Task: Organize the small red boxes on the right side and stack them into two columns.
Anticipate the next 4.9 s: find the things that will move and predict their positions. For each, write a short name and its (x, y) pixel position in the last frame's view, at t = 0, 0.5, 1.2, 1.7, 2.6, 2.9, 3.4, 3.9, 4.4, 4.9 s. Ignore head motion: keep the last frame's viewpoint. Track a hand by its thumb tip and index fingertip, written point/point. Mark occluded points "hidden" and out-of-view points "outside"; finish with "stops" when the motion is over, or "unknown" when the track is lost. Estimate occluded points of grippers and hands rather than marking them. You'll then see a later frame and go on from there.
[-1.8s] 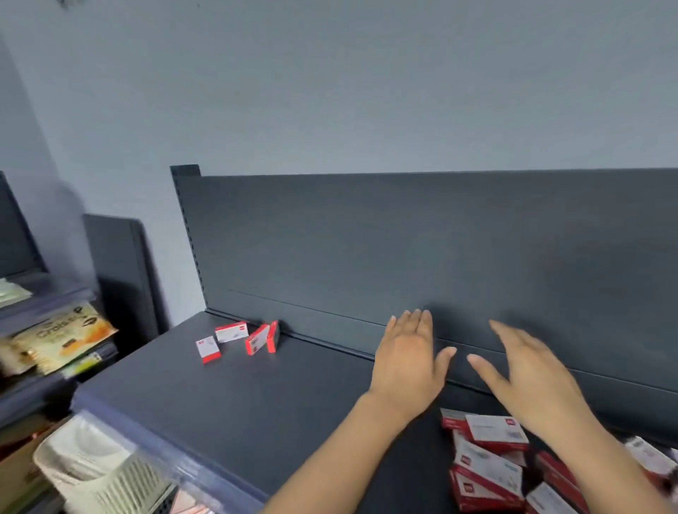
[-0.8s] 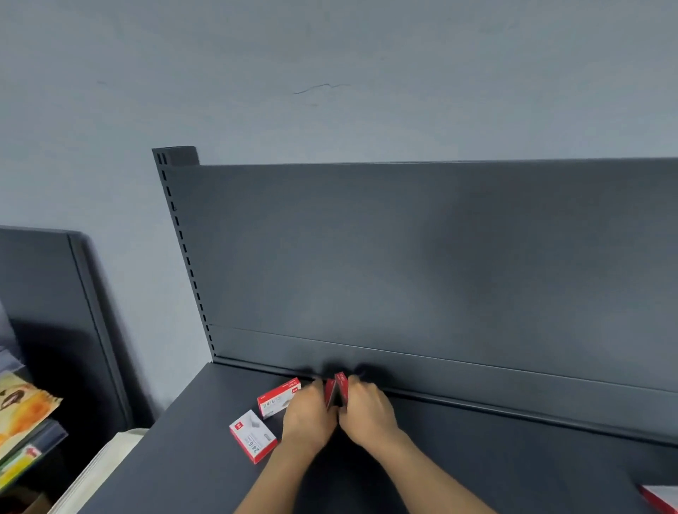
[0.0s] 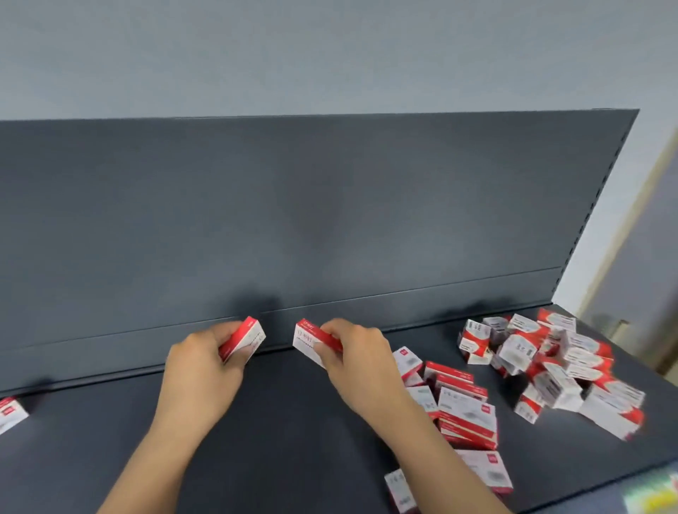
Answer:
red and white staple box: (243, 339) (353, 407) (354, 436) stops
red and white staple box: (316, 341) (480, 418) hidden hidden hidden hidden hidden hidden (483, 454) (483, 454)
red and white staple box: outside outside outside outside outside outside (244, 402) (420, 486) outside outside
red and white staple box: (10, 414) (10, 414) (10, 414) (10, 414) outside (44, 397) (325, 406) (465, 486) (488, 508) (513, 507)
left hand: (247, 342)/(253, 326) (346, 406)/(346, 392) (321, 394)/(277, 370) outside outside outside (252, 424)/(252, 414) (435, 490)/(429, 462) (469, 510)/(457, 474) (508, 511)/(459, 449)
right hand: (317, 335)/(319, 327) (476, 419)/(460, 398) (354, 433)/(345, 379) (13, 446)/(9, 381) (7, 411)/(3, 402) (37, 391)/(50, 380) (305, 395)/(309, 387) (460, 478)/(436, 453) (483, 511)/(467, 480) (502, 509)/(494, 485)

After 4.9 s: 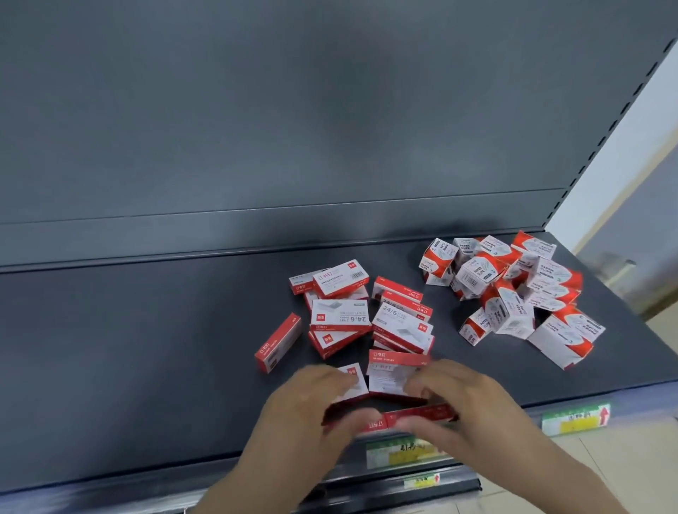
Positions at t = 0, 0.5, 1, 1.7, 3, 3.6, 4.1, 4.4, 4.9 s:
red and white staple box: (278, 341) (278, 341) (278, 341) (278, 341) (278, 341) (278, 341) (278, 341) (278, 341) (311, 347)
red and white staple box: (397, 368) (396, 363) (443, 354) (457, 361) (411, 399) stops
red and white staple box: (366, 424) (351, 427) stops
red and white staple box: (350, 383) (340, 385) (358, 402) hidden (371, 405) stops
red and white staple box: (394, 387) (394, 387) (394, 387) (414, 379) (380, 387) stops
red and white staple box: (340, 314) (340, 314) (340, 314) (340, 314) (351, 320) (363, 377) (344, 378) stops
red and white staple box: (403, 324) (403, 324) (403, 324) (403, 324) (403, 318) (402, 383) (413, 383) stops
red and white staple box: (336, 339) (336, 339) (336, 339) (336, 339) (336, 339) (336, 339) (354, 322) (360, 343) (351, 349)
red and white staple box: hidden hidden hidden hidden (415, 336) (415, 336) (400, 329) (406, 332) (400, 371)
left hand: (393, 422)/(374, 361) (349, 388)/(341, 355) (373, 400)/(376, 392) (407, 381)/(400, 355) (364, 326)/(358, 294) (381, 369)/(374, 361) (361, 324)/(342, 317) (362, 326)/(361, 301) (354, 351)/(349, 309)
right hand: (391, 419)/(399, 397) (387, 357)/(373, 334) (436, 360)/(431, 342) (455, 367)/(453, 357) (386, 326)/(397, 291) (397, 377)/(392, 370) (384, 338)/(393, 313) (391, 330)/(390, 309) (392, 362)/(385, 366)

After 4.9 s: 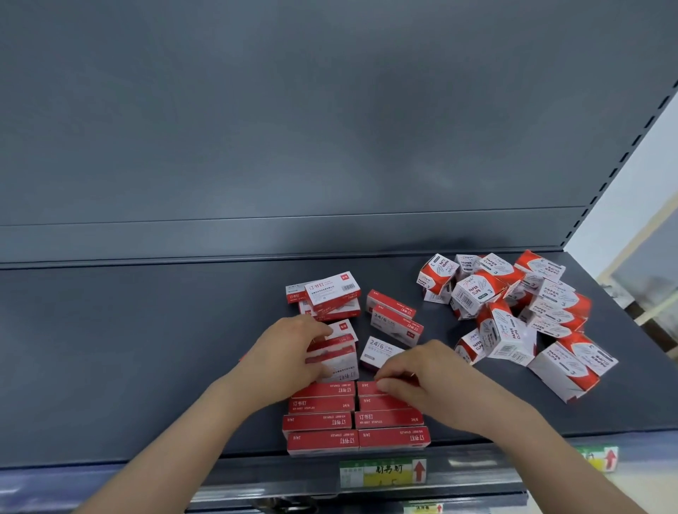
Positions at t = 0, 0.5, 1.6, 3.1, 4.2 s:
red and white staple box: (294, 357) (326, 366) (321, 354) stops
red and white staple box: (334, 361) (322, 377) stops
red and white staple box: (380, 354) (378, 354) (390, 375) stops
red and white staple box: (338, 331) (338, 331) (327, 345) (322, 342) (322, 342)
red and white staple box: (396, 325) (396, 325) (394, 343) (390, 362) (390, 362)
red and white staple box: (391, 304) (391, 304) (381, 319) (389, 350) (389, 350)
red and white staple box: (333, 289) (333, 289) (333, 289) (334, 288) (385, 309)
red and white staple box: (297, 291) (297, 291) (297, 291) (300, 288) (313, 314)
left hand: (337, 364)/(338, 320) (336, 368)/(341, 361) (337, 345)/(332, 336) (314, 300)/(306, 269) (304, 306)/(315, 304)
right hand: (371, 379)/(367, 381) (371, 366)/(378, 335) (381, 333)/(386, 318) (341, 305)/(332, 265) (381, 332)/(379, 303)

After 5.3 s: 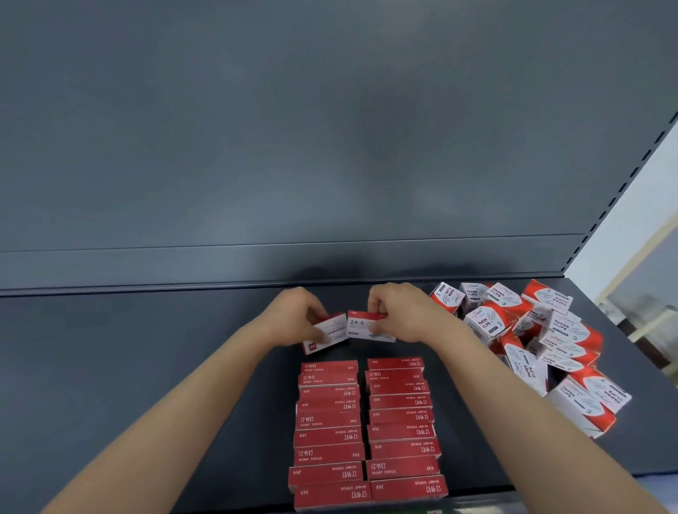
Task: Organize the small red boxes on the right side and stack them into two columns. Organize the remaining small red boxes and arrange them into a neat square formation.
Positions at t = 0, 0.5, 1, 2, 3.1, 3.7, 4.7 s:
red and white staple box: (409, 489) (409, 489) (409, 489) (418, 488) stops
red and white staple box: (325, 474) (325, 474) (325, 474) (342, 472) (349, 474) stops
red and white staple box: (328, 454) (328, 454) (328, 454) (343, 452) hidden hidden hidden
red and white staple box: (327, 436) (327, 436) (327, 436) (343, 434) hidden hidden hidden
red and white staple box: (327, 420) (327, 420) (327, 420) (343, 419) hidden hidden hidden
red and white staple box: (370, 326) (384, 356) (389, 353) (394, 356) hidden hidden hidden
red and white staple box: (326, 333) (342, 355) (333, 356) (340, 358) hidden (345, 357) (345, 357)
red and white paper clip box: hidden hidden (511, 357) (511, 357) hidden (523, 362) (488, 364)
red and white paper clip box: hidden hidden hidden hidden hidden (612, 409) (549, 387)
left hand: (328, 338)/(328, 320) (337, 355)/(345, 355) (296, 348)/(298, 347) (322, 361)/(331, 354) (421, 350)/(400, 316) (553, 361)/(518, 377) (498, 389)/(489, 347)
right hand: (366, 325)/(368, 311) (392, 347)/(381, 349) (424, 350)/(427, 333) (421, 369)/(424, 341) (466, 367)/(455, 357) (588, 406)/(580, 373) (531, 398)/(522, 371)

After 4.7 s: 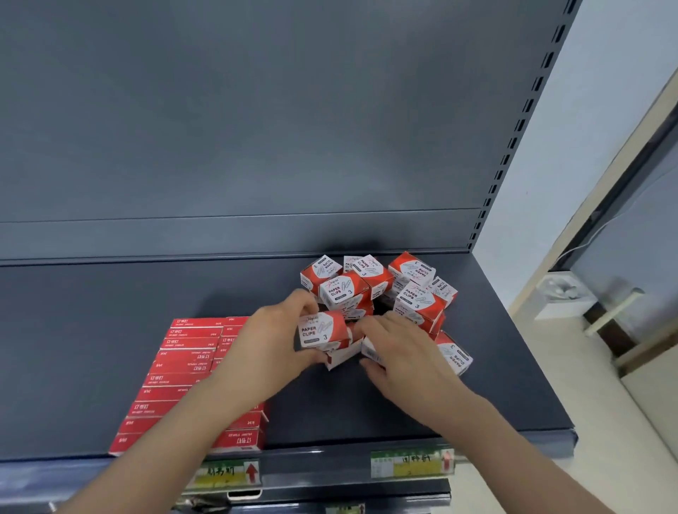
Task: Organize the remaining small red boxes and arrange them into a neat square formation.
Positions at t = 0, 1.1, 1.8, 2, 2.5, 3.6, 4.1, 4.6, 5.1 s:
red and white paper clip box: (323, 330) (346, 390) (354, 408) (350, 417) (341, 438) (341, 438) (341, 438) (346, 438) (351, 438)
red and white paper clip box: (372, 351) (414, 395) (397, 415) (409, 417) (342, 413) (342, 413) (342, 413) (355, 414) (347, 412)
red and white paper clip box: (420, 303) (420, 303) (420, 303) (420, 303) (417, 385) (402, 434) stops
red and white paper clip box: hidden hidden hidden hidden (397, 337) (400, 407) stops
red and white paper clip box: (452, 355) (452, 355) (452, 355) (452, 355) hidden (452, 364) (453, 414) (459, 431) (453, 431)
red and white paper clip box: hidden hidden hidden hidden (438, 317) (429, 322) (472, 365) (459, 404) (452, 405)
left hand: (328, 352)/(320, 313) (353, 416)/(356, 369) (402, 448)/(386, 344) (424, 433)/(402, 376) (429, 354)/(415, 315) (429, 326)/(435, 296) (495, 380)/(479, 343) (388, 457)/(395, 354) (366, 444)/(366, 390)
right hand: (364, 362)/(357, 337) (392, 403)/(391, 357) (395, 408)/(396, 374) (422, 322)/(442, 286) (411, 410)/(426, 369) (443, 383)/(450, 340) (468, 427)/(446, 378) (461, 459)/(435, 374) (433, 441)/(418, 389)

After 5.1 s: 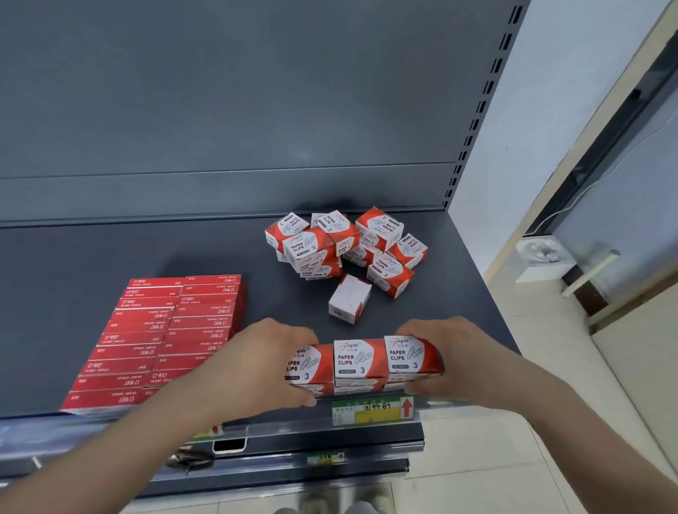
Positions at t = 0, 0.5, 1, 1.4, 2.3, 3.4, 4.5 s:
red and white paper clip box: (350, 299) (350, 299) (334, 302) (320, 325) (308, 342) (308, 342) hidden
red and white paper clip box: (307, 247) (308, 245) (305, 245) (287, 277) (307, 324) (308, 327) (308, 332)
red and white paper clip box: (337, 229) (337, 229) (337, 229) (337, 229) (333, 227) (360, 302) (356, 328)
red and white paper clip box: hidden hidden hidden (316, 255) (316, 255) (358, 326) hidden
red and white paper clip box: (379, 226) (379, 226) (379, 226) (379, 226) (379, 226) (379, 226) (402, 204)
left hand: (325, 394)/(328, 344) (308, 267)/(288, 250) (320, 258)/(299, 243) (305, 290)/(294, 272) (320, 294)/(311, 288) (327, 306)/(330, 307) (360, 253)/(365, 207)
right hand: (392, 389)/(380, 342) (370, 290)/(347, 278) (328, 318)/(300, 285) (327, 333)/(323, 305) (339, 242)/(315, 218) (354, 332)/(343, 297) (391, 207)/(402, 188)

